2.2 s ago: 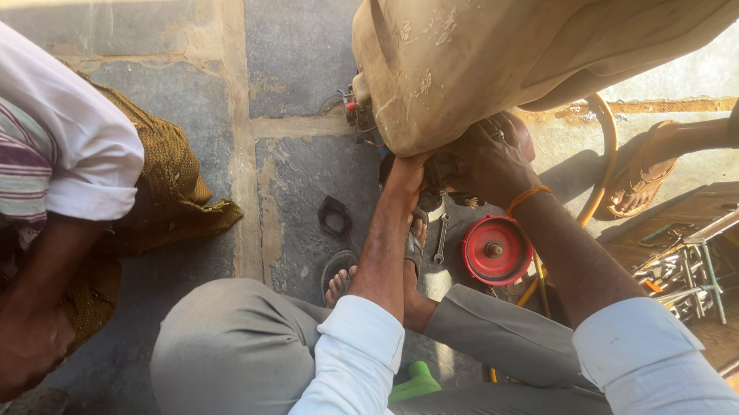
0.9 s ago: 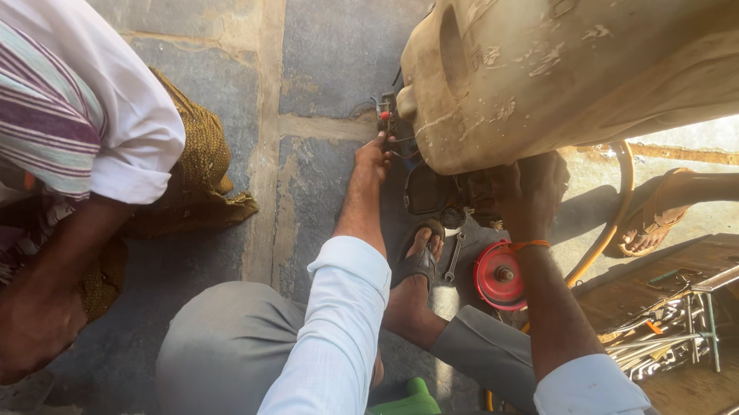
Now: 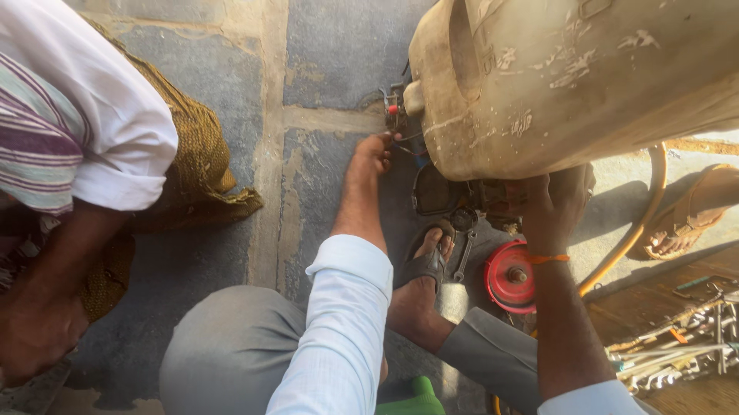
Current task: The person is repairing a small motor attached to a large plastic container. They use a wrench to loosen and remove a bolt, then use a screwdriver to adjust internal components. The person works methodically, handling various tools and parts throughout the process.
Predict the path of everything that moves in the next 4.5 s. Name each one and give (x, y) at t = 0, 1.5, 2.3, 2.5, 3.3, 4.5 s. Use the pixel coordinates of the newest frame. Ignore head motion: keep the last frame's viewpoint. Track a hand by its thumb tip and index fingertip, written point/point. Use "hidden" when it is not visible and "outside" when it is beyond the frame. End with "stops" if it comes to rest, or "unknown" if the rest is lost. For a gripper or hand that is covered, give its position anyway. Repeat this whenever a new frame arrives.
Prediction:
bent black control cable: (409, 137) (352, 105) (370, 224) (412, 197) (373, 186) (355, 200)
left hand: (388, 132)/(394, 136) (278, 57)/(282, 57) outside (380, 125)/(421, 152) (349, 100)/(390, 143) (326, 46)/(360, 83)
right hand: (536, 165)/(557, 149) (547, 177)/(557, 167) (449, 337)/(413, 327) (462, 338)/(410, 346) (451, 350)/(431, 369) (413, 349)/(412, 368)

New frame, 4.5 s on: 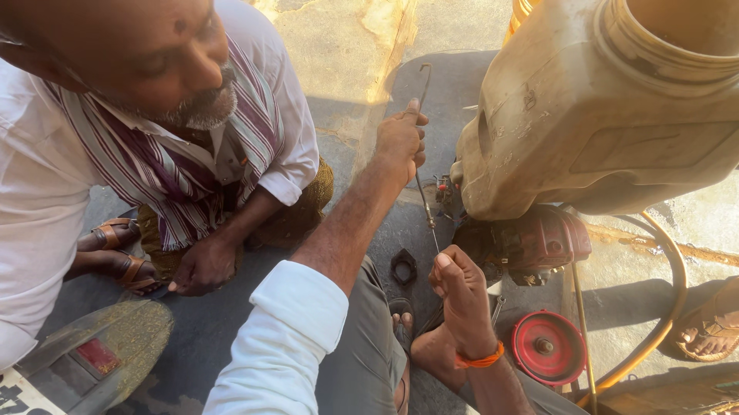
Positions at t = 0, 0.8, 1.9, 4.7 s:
bent black control cable: (417, 167) (448, 227) (452, 247) hidden
left hand: (413, 100)/(425, 120) (546, 268)/(522, 261) (560, 254)/(556, 257) (495, 169)/(480, 164)
right hand: (441, 256)/(439, 276) (564, 220)/(539, 233) (607, 285)/(594, 311) outside

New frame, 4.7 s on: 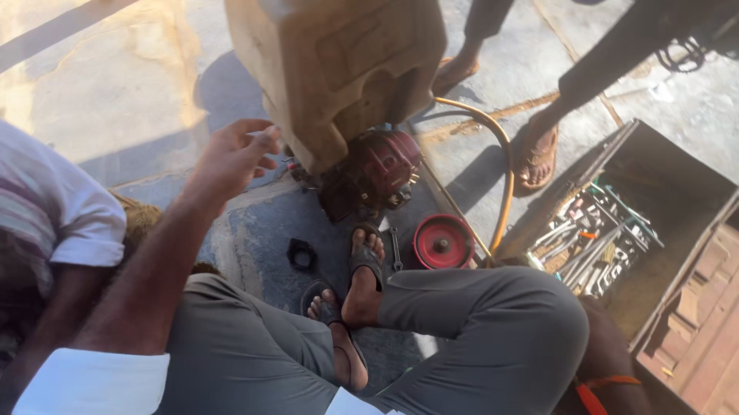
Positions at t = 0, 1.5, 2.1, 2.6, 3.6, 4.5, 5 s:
straight black cable with brass fitting: hidden (329, 112) (336, 163) (323, 150) (308, 192) (344, 202) (383, 188)
left hand: (273, 133)/(271, 133) (287, 211)/(285, 195) (259, 197)/(255, 188) (257, 191)/(253, 180) (226, 141)/(244, 147) (251, 138)/(270, 147) (305, 196)/(312, 210)
right hand: (557, 317)/(559, 308) (405, 155)/(354, 64) (327, 189)/(325, 181) (311, 189)/(310, 183) (350, 217)/(340, 218) (367, 219)/(359, 219) (423, 194)/(422, 189)

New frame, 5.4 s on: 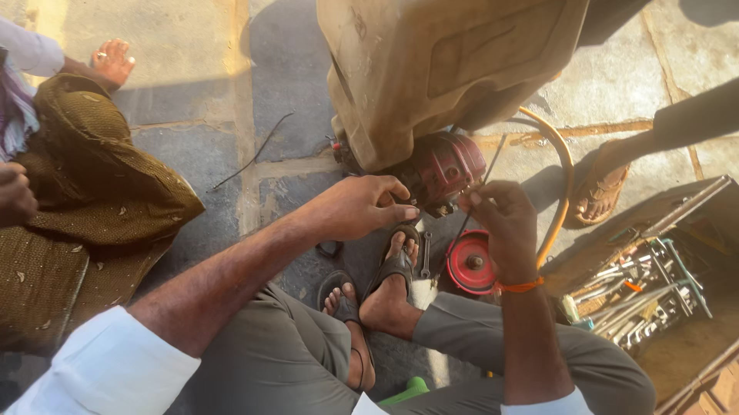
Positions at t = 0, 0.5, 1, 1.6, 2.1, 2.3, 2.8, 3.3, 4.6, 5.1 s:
straight black cable with brass fitting: (480, 194) (397, 93) (327, 120) (332, 123) (333, 124) (331, 123) (329, 116) (330, 116) (327, 115) (350, 128)
left hand: (412, 212)/(402, 197) (442, 149)/(450, 163) (356, 147)/(365, 159) (364, 159)/(372, 170) (365, 159)/(374, 170) (365, 158)/(373, 168) (365, 158)/(373, 168) (365, 159)/(373, 169) (364, 161)/(372, 172) (379, 160)/(387, 167)
right hand: (476, 195)/(480, 191) (534, 183)/(489, 189) (420, 211)/(402, 230) (426, 222)/(420, 215) (421, 219)/(403, 228) (418, 230)/(412, 220) (419, 229)/(414, 219) (416, 226)/(402, 222) (435, 231)/(406, 219) (452, 223)/(431, 215)

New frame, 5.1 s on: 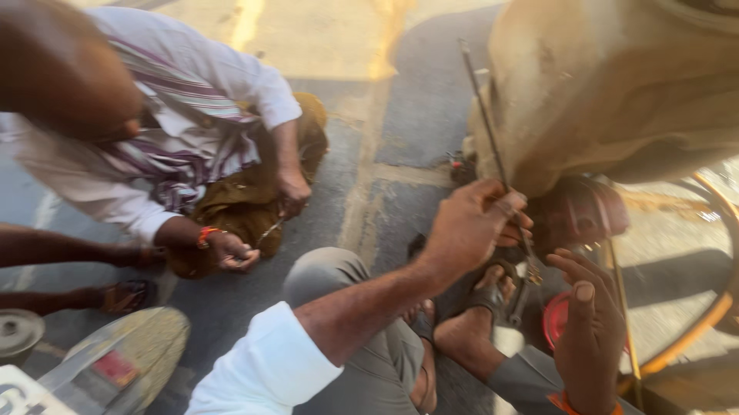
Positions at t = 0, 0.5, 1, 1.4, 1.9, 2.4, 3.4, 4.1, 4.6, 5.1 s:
straight black cable with brass fitting: (494, 156) (518, 156) (484, 150) (488, 143) (482, 147) (469, 169) (476, 215) (616, 207) hidden hidden
left hand: (517, 195)/(521, 203) (530, 204)/(527, 212) (507, 199)/(508, 214) (506, 193)/(506, 205) (503, 193)/(504, 206) (484, 184)/(489, 200) (498, 238)/(500, 254) (461, 168)/(459, 170) (479, 173)/(482, 176) (449, 171)/(452, 170)
right hand: (585, 282)/(554, 266) (578, 278)/(558, 268) (562, 278)/(524, 266) (585, 278)/(544, 270) (571, 275)/(544, 264) (604, 293)/(550, 270) (513, 301)/(504, 291) (626, 243)/(615, 232) (585, 191)/(575, 187) (561, 195)/(562, 197)

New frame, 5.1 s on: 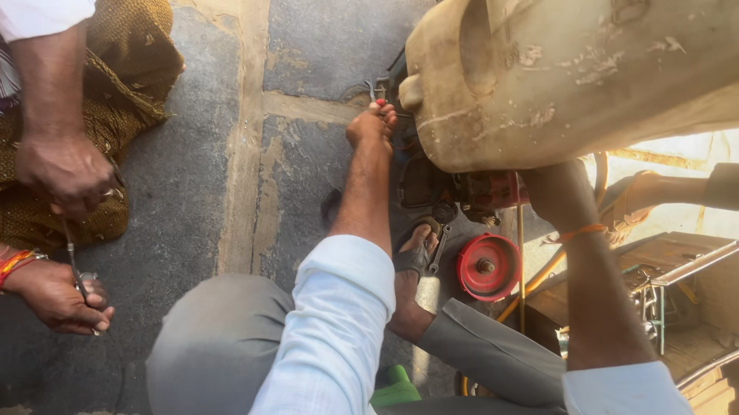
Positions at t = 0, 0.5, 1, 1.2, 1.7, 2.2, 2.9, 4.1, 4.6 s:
left hand: (376, 105)/(381, 103) (437, 154)/(429, 145) (451, 155)/(434, 127) (449, 151)/(434, 127) (458, 159)/(435, 129) (454, 157)/(430, 130) (442, 146)/(432, 136) (448, 157)/(437, 138) (427, 138)/(418, 134)
right hand: (520, 168)/(519, 168) (484, 164)/(499, 142) (479, 161)/(488, 151) (477, 164)/(480, 156) (467, 178)/(462, 172) (502, 187)/(493, 170) (482, 191)/(477, 172) (486, 203)/(476, 175) (495, 208)/(480, 170)

